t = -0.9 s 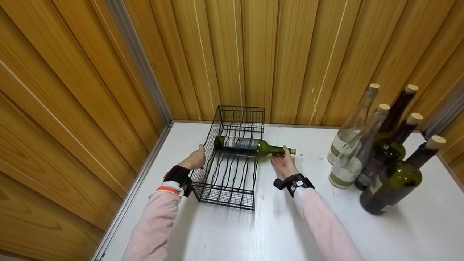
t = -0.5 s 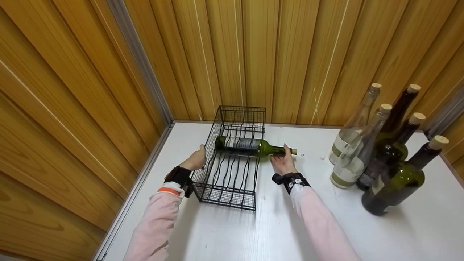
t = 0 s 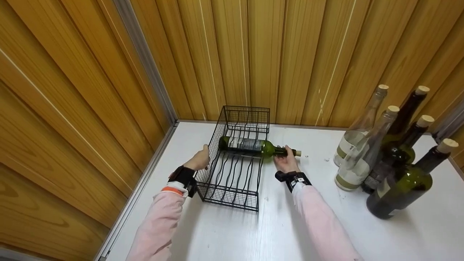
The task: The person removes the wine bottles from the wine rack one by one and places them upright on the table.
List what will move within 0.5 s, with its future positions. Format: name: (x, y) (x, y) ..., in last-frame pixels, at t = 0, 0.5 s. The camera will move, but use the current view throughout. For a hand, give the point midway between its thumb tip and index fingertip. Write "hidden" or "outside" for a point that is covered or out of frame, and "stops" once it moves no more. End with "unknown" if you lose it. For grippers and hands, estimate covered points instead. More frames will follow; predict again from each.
right hand: (289, 148) (300, 149)

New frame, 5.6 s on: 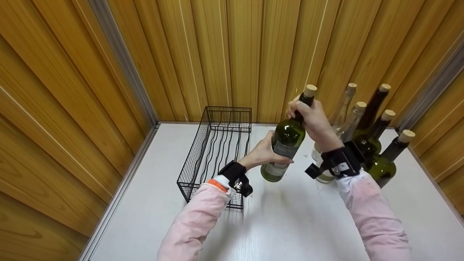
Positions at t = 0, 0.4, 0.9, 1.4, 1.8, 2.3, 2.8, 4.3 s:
green wine bottle with grey label and cork: (287, 141) (286, 143) (284, 142) (288, 149) (298, 157) (323, 166) (340, 172) (345, 172)
left hand: (291, 151) (293, 150) (291, 149) (295, 156) (292, 158) (283, 153) (280, 153) (275, 151)
right hand: (296, 108) (287, 110) (285, 104) (288, 113) (301, 121) (330, 131) (352, 139) (356, 139)

